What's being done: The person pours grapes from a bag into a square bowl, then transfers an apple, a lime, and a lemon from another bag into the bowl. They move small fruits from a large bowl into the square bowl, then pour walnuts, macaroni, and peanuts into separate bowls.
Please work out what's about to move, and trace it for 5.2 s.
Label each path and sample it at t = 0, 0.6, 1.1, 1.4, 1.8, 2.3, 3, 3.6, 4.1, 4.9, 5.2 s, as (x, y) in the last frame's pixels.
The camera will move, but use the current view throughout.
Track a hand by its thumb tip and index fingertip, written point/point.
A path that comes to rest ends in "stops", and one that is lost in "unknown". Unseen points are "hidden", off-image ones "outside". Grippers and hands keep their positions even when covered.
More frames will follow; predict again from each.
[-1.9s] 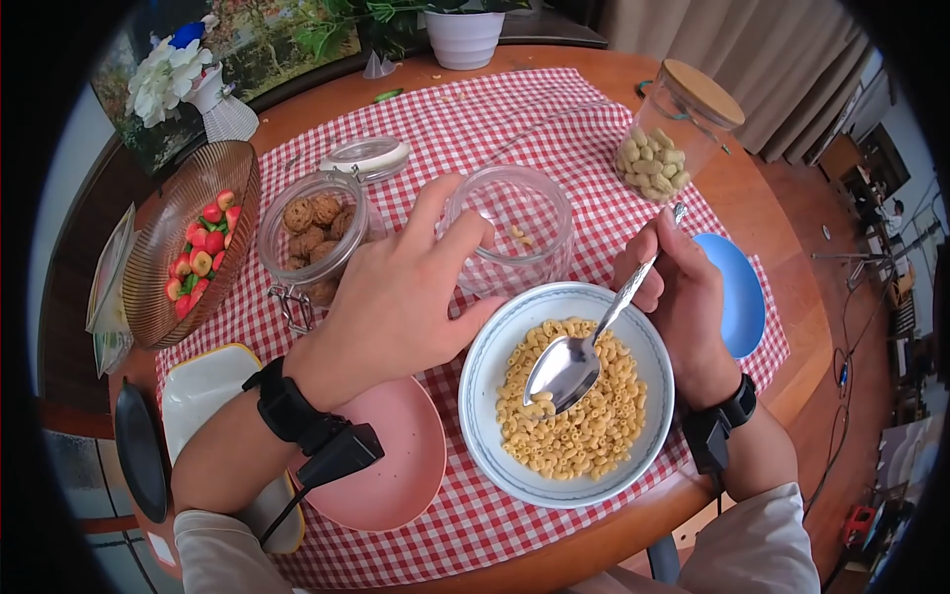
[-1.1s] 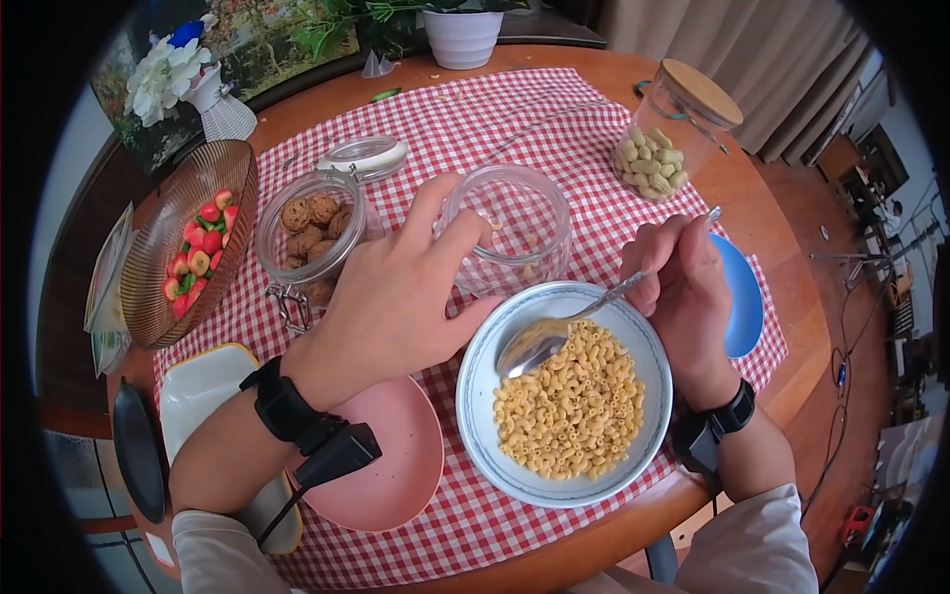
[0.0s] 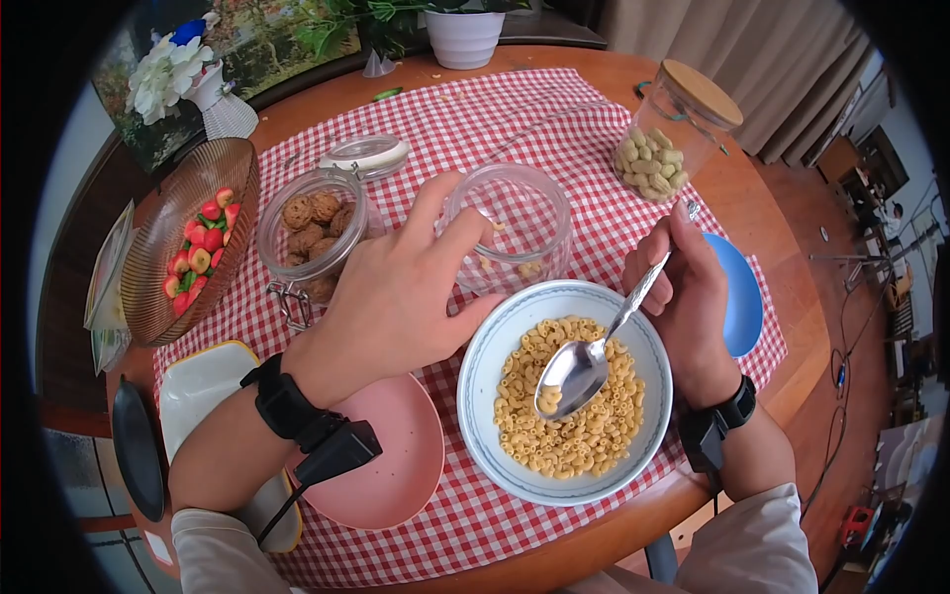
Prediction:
metal spoon with patterned handle: (607, 336) (585, 293) (602, 324) (587, 336) (599, 335) (594, 256) (596, 348) (612, 343) (588, 234) (596, 348) (585, 356)
right hand: (687, 204)/(653, 259) (710, 200)/(663, 242) (705, 205)/(652, 264) (684, 210)/(640, 276) (677, 204)/(645, 268) (711, 198)/(671, 223) (689, 209)/(643, 278) (680, 200)/(652, 261) (707, 193)/(672, 219) (690, 218)/(648, 278) (667, 221)/(632, 284)

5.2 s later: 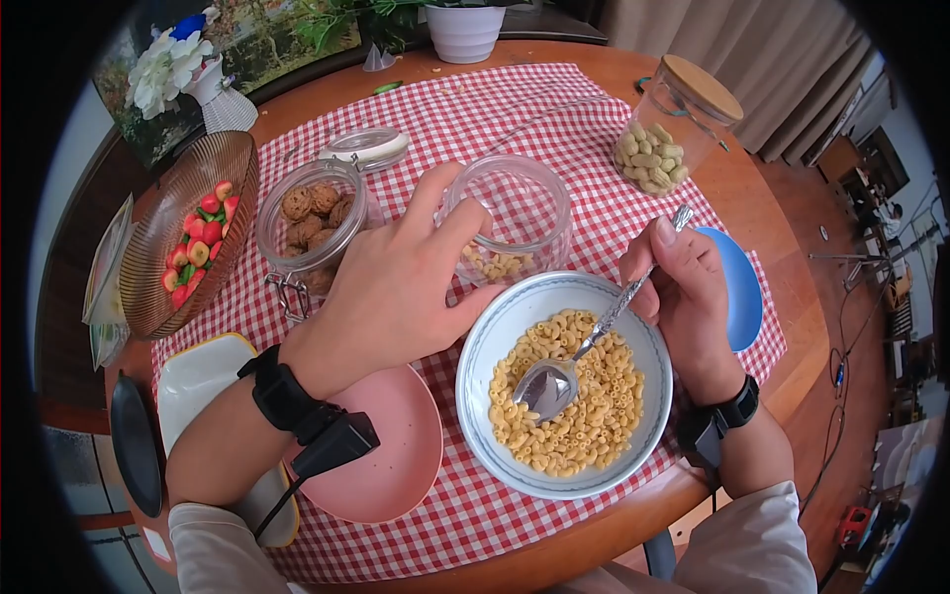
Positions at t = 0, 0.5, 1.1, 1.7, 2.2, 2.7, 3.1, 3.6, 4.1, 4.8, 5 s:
metal spoon with patterned handle: (585, 347) (607, 321) (587, 304) (607, 312) (586, 330) (604, 309) (594, 309) (595, 309) (606, 259) (601, 332) (604, 338)
right hand: (667, 212)/(632, 275) (683, 197)/(658, 236) (727, 213)/(671, 252) (697, 194)/(654, 254) (676, 209)/(637, 269) (697, 198)/(655, 251) (680, 195)/(646, 249) (681, 195)/(648, 243) (717, 192)/(679, 211) (695, 204)/(656, 273) (684, 202)/(667, 258)

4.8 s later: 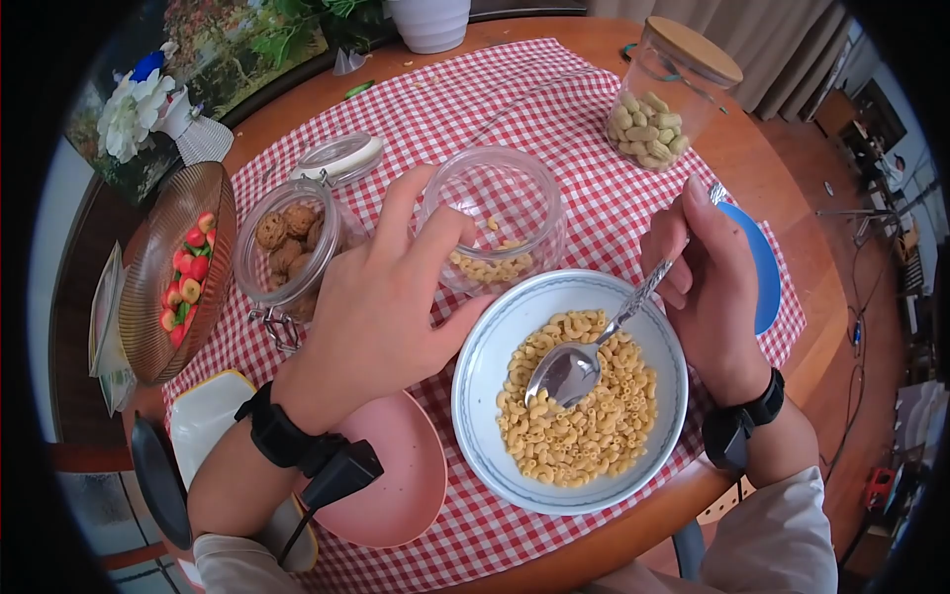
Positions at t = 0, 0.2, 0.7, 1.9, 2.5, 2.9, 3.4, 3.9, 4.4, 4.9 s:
metal spoon with patterned handle: (606, 336) (611, 339) (598, 244) (606, 299) (593, 214) (598, 293) (589, 329) (608, 314) (608, 309) (615, 278)
right hand: (700, 182)/(663, 265) (687, 179)/(674, 245) (725, 168)/(686, 191) (722, 176)/(677, 226) (718, 163)/(682, 181) (734, 176)/(684, 204) (692, 190)/(646, 248) (697, 175)/(666, 216) (699, 176)/(668, 216) (738, 172)/(700, 198)

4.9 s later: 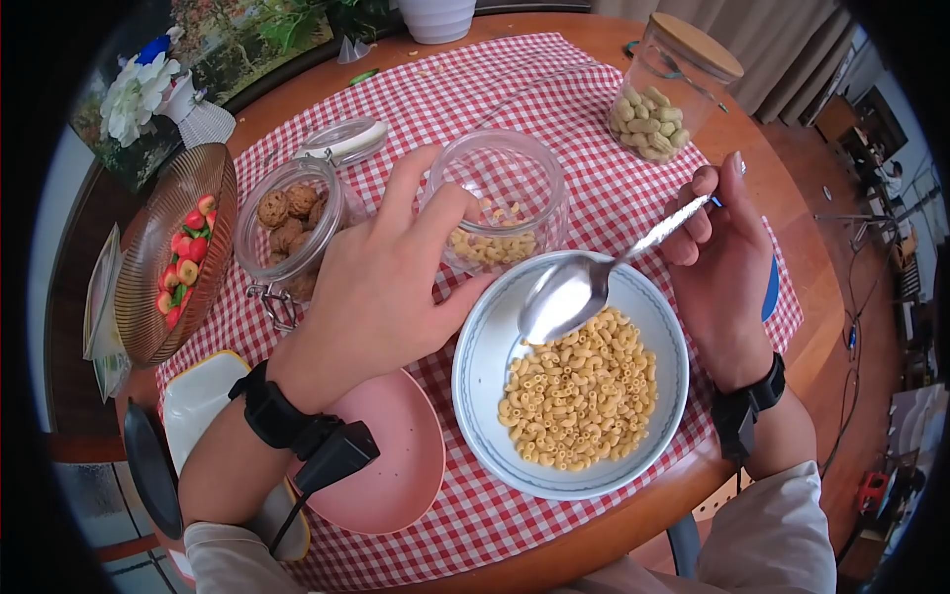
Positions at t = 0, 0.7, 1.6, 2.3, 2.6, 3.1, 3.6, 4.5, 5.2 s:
metal spoon with patterned handle: (616, 261) (614, 292) (601, 286) (590, 286) (590, 290) (606, 261) (593, 254) (621, 287) (630, 238)
right hand: (738, 162)/(700, 184) (724, 164)/(675, 214) (698, 160)/(659, 208) (686, 161)/(646, 210) (683, 163)/(647, 212) (718, 161)/(683, 187) (734, 162)/(680, 194) (725, 162)/(686, 206) (750, 161)/(704, 182)

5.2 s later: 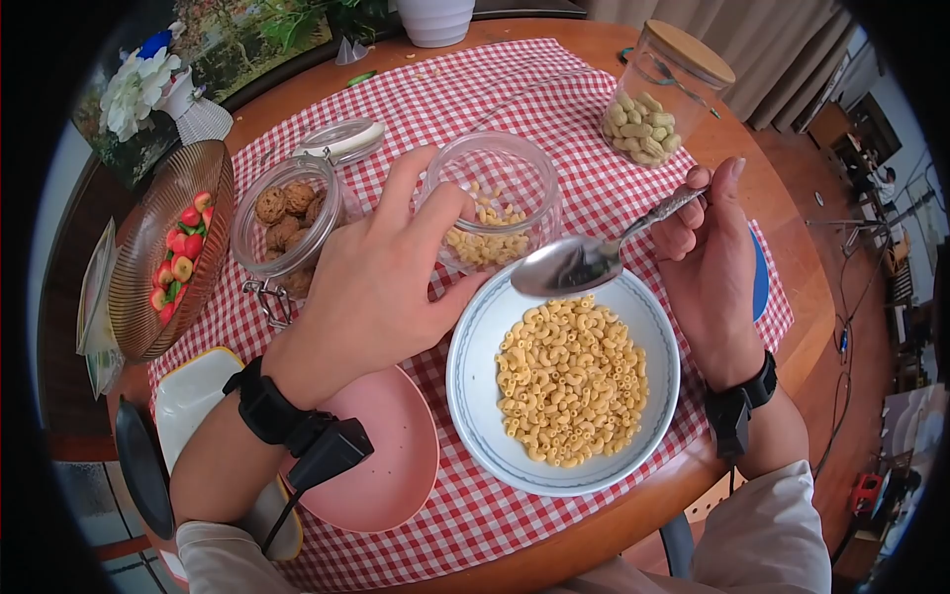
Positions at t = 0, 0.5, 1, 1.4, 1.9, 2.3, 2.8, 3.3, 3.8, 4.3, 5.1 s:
metal spoon with patterned handle: (622, 239) (604, 303) (582, 314) (585, 319) (618, 259) (574, 323) (609, 286) (602, 293) (591, 288) (595, 294) (612, 195)
right hand: (740, 164)/(695, 185) (713, 164)/(664, 216) (683, 170)/(639, 230) (676, 168)/(643, 222) (717, 162)/(684, 186) (705, 171)/(648, 235) (715, 156)/(673, 209) (696, 155)/(666, 199) (714, 162)/(670, 204) (692, 160)/(661, 204) (734, 153)/(691, 167)

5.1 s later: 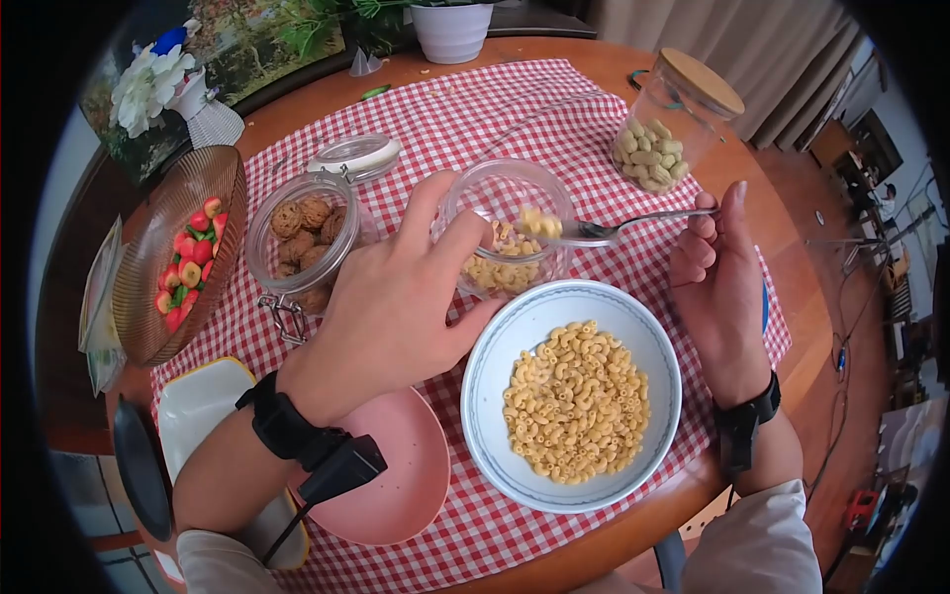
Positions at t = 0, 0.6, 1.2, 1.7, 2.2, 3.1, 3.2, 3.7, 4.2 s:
metal spoon with patterned handle: (622, 224) (586, 339) (592, 332) (604, 327) (612, 240) (597, 331) (598, 325) (609, 210) (633, 296)
left hand: (493, 306)/(476, 241) (493, 306)/(479, 237) (487, 306)/(473, 247) (488, 303)/(474, 196) (487, 305)/(471, 164) (483, 310)/(478, 244) stops
right hand: (742, 187)/(700, 200) (721, 205)/(667, 258) (693, 197)/(658, 251) (701, 198)/(676, 239) (758, 189)/(711, 196) (693, 213)/(654, 265) (695, 201)/(655, 254) (737, 191)/(705, 206) (765, 198)/(713, 237)

